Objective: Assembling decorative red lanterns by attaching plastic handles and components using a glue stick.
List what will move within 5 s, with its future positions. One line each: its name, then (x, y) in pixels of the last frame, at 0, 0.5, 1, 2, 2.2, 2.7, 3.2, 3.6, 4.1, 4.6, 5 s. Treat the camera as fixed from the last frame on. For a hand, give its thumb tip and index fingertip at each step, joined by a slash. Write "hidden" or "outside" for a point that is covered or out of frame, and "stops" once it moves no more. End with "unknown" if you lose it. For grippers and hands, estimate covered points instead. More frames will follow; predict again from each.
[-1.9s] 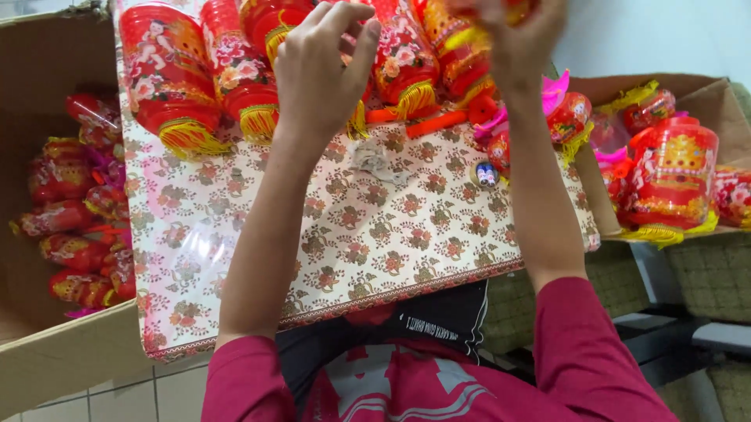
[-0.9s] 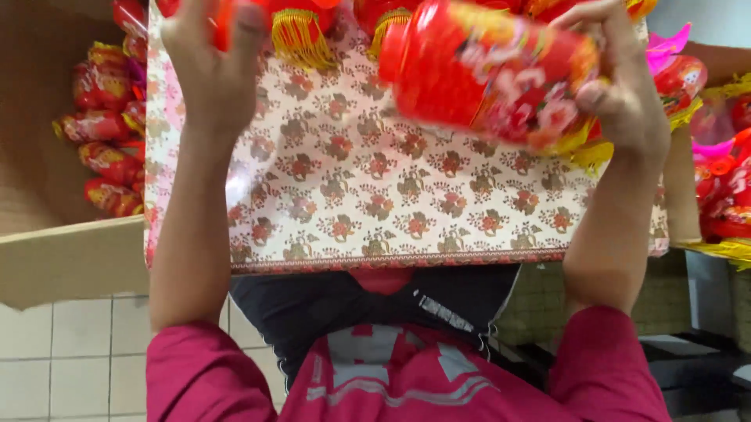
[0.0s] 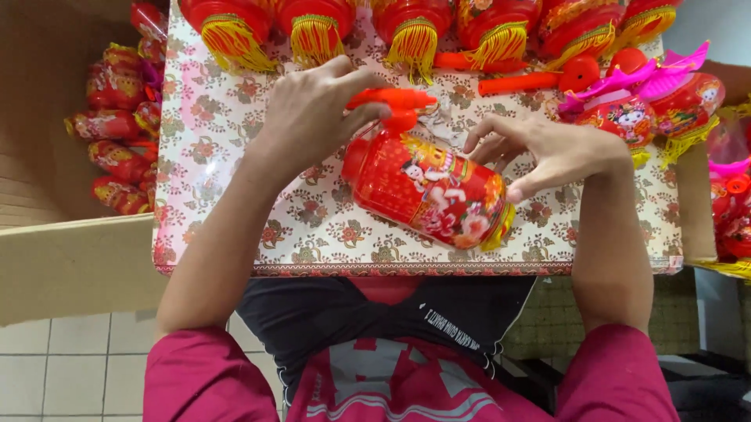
large red lantern with gold picture and yellow fringe: (428, 188) (421, 212) stops
red plastic handle tube: (378, 100) (374, 94) (381, 99) (397, 109) (408, 120) (403, 128) (403, 126) (377, 79) (379, 93) (396, 97) (399, 100)
small red conical handle cap: (422, 100) (416, 97) (428, 104) (452, 119) (451, 125) (443, 128) (443, 113) (443, 102) (478, 181) stops
round red lantern lid on wire: (400, 120) (397, 120) (435, 121) (454, 103) (458, 99) (459, 94) (451, 86) (435, 128) stops
left hand: (388, 111)/(381, 89) (387, 96)/(382, 82) (417, 132)/(415, 115) (426, 123)/(410, 99) (421, 136)/(422, 95) (426, 171)/(422, 109) (419, 125)/(416, 107) (384, 85)/(387, 83) (385, 96)/(397, 91) (404, 102)/(413, 81) (408, 106)/(413, 82)
right hand: (509, 197)/(467, 153) (420, 105)/(412, 69) (431, 136)/(435, 105) (438, 133)/(451, 103) (447, 136)/(452, 112) (435, 138)/(442, 122) (429, 125)/(431, 123) (442, 101)/(440, 80) (467, 86)/(455, 77) (534, 168)/(550, 148) (554, 144)/(562, 135)

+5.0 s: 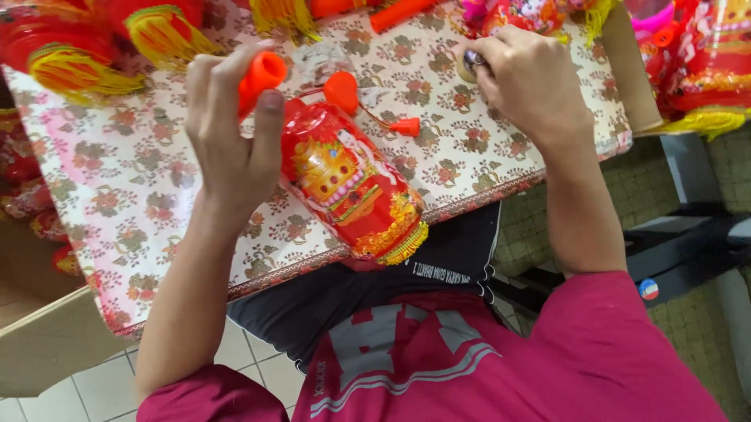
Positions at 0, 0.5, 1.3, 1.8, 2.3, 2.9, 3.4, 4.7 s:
red plastic handle tube: (258, 80) (269, 87) (259, 84) (272, 88) (175, 80) (287, 82) (279, 86) (279, 96)
small red conical handle cap: (406, 127) (406, 127) (406, 127) (406, 127) (398, 127) (355, 40) (341, 61) (324, 81)
blue and white battery: (472, 59) (297, 66) hidden hidden hidden hidden hidden hidden
blue and white battery: (479, 59) (321, 96) (280, 80) (262, 101) (263, 94) (264, 88) (264, 89) hidden
left hand: (269, 84)/(268, 52) (288, 93)/(266, 41) (280, 90)/(263, 41) (290, 91)/(274, 60) (185, 69)/(205, 100) (297, 87)/(290, 63) (288, 91)/(278, 63) (304, 102)/(294, 70)
right hand: (469, 60)/(475, 47) (371, 57)/(369, 13) (349, 53)/(366, 20) (333, 94)/(347, 76) (394, 163)/(399, 113) (339, 68)/(337, 30) (323, 73)/(343, 30) (317, 93)/(309, 71)

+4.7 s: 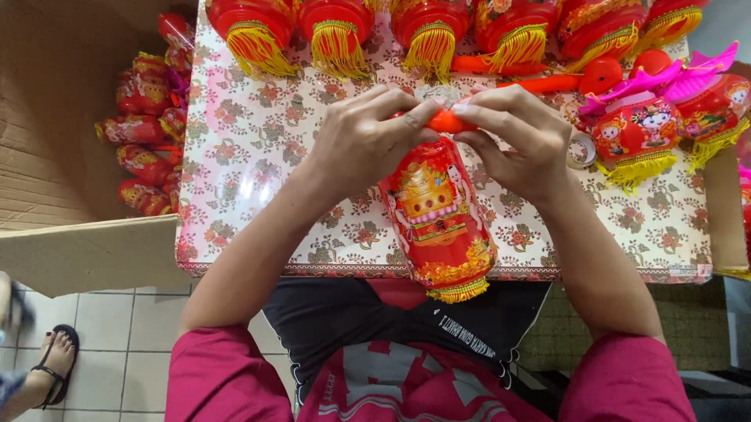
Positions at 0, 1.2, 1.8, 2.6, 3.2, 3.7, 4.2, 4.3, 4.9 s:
red plastic handle tube: (420, 121) (419, 123) (428, 106) (427, 100) (435, 106) (427, 108) (430, 107) (431, 109) (391, 59)
small red conical handle cap: (460, 122) (469, 123) (492, 104) (490, 108) (492, 109) (497, 109) (486, 109) (485, 109) (422, 31)
round red lantern lid on wire: hidden hidden hidden hidden hidden (499, 125) (501, 121) (501, 119) (441, 77)
left hand: (438, 132)/(440, 105) (447, 155)/(396, 120) (425, 113)/(409, 100) (386, 74)/(411, 52) (410, 97)/(421, 90) (428, 115)/(421, 94) (431, 115)/(420, 93) (432, 116)/(422, 93) (388, 77)/(388, 47)
right hand: (453, 129)/(456, 110) (453, 135)/(459, 112) (477, 114)/(489, 91) (474, 115)/(486, 99) (473, 118)/(483, 99) (487, 118)/(487, 93) (463, 121)/(477, 95) (464, 121)/(477, 96) (460, 135)/(475, 100)

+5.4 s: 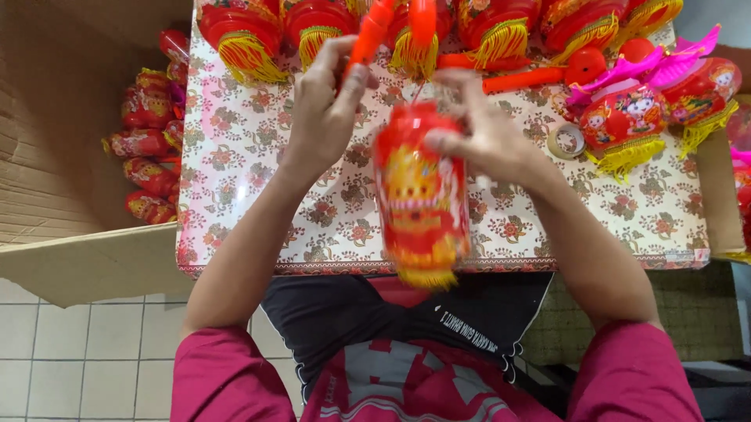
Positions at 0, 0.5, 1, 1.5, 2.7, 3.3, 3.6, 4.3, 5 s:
large red lantern with gold picture and yellow fringe: (421, 191) (435, 96) (435, 94) (439, 92) (368, 156) (383, 186) stops
red plastic handle tube: (367, 41) (351, 54) (352, 40) (356, 44) (353, 66) (399, 131) (395, 124) (403, 130) (394, 130)
small red conical handle cap: (384, 7) (377, 6) (367, 13) (377, 4) (384, 55) (433, 138) (435, 131) (441, 136) (433, 133)
round red lantern lid on wire: (422, 18) hidden hidden hidden (451, 42) hidden hidden hidden hidden
left hand: (362, 69)/(371, 49) (357, 64)/(357, 58) (350, 58)/(360, 58) (358, 67)/(371, 58) (365, 71)/(353, 63) (416, 139)/(414, 117) (410, 116)/(416, 115) (416, 156)/(411, 115) (413, 140)/(392, 116)
right hand: (422, 142)/(434, 80) (469, 90)/(519, 20) (473, 87)/(522, 16) (475, 87)/(524, 15) (444, 128)/(447, 155) (430, 138)/(439, 120) (419, 142)/(437, 126) (422, 148)/(438, 120) (415, 139)/(435, 124)

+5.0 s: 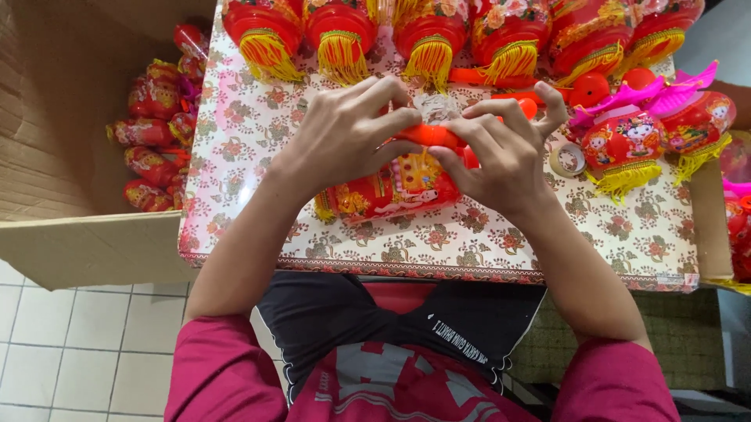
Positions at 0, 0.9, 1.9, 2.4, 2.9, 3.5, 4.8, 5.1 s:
left hand: (429, 143)/(410, 119) (424, 142)/(418, 120) (423, 129)/(415, 121) (428, 140)/(408, 121) stops
right hand: (429, 143)/(450, 130) (432, 144)/(450, 131) (436, 130)/(454, 137) (426, 138)/(449, 133) (425, 138)/(447, 130) (427, 144)/(435, 123) stops

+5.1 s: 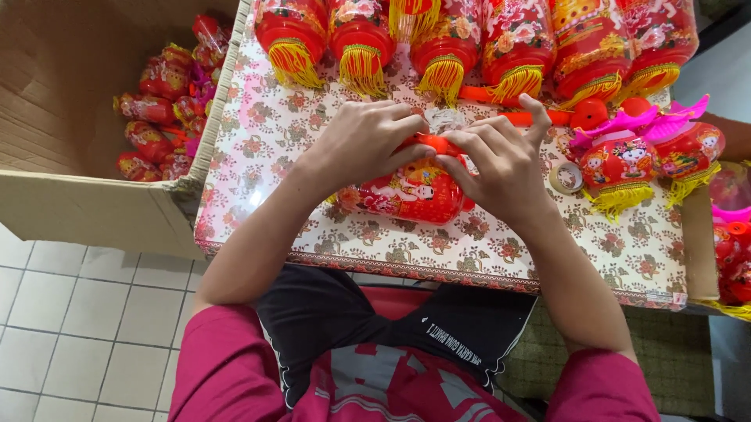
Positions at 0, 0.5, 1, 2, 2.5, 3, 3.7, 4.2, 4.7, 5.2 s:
red plastic handle tube: (420, 141) (419, 139) (413, 102) (436, 112) (464, 120) (483, 125) (532, 110) (518, 100) (478, 100) (427, 100)
small red conical handle cap: (447, 145) (446, 144) (474, 126) (453, 134) stops
blue and white battery: hidden hidden hidden hidden hidden hidden (530, 167) (580, 163) (527, 178) hidden
blue and white battery: hidden hidden (433, 109) (549, 146) (568, 173) (555, 174) (535, 173) (521, 171) (521, 171) hidden
small roll of tape: (566, 177) (566, 177) (566, 177) (566, 177) (566, 177) (558, 173) (537, 173) (523, 173) (523, 173) hidden
left hand: (435, 153)/(418, 135) (434, 151)/(423, 133) (429, 116)/(422, 92) (451, 121)/(443, 103) (481, 132)/(471, 110) (499, 137)/(489, 117) (512, 147)/(521, 147) (524, 116)/(521, 82) (479, 108)/(495, 90) (435, 102)/(443, 96)
right hand: (435, 151)/(447, 134) (438, 149)/(448, 131) (464, 124)/(474, 112) (547, 147)/(562, 131) (580, 174)/(582, 178) (558, 177)/(562, 169) (545, 161)/(523, 158) (586, 159)/(587, 158) (534, 188)/(532, 177) (475, 135)/(469, 127)

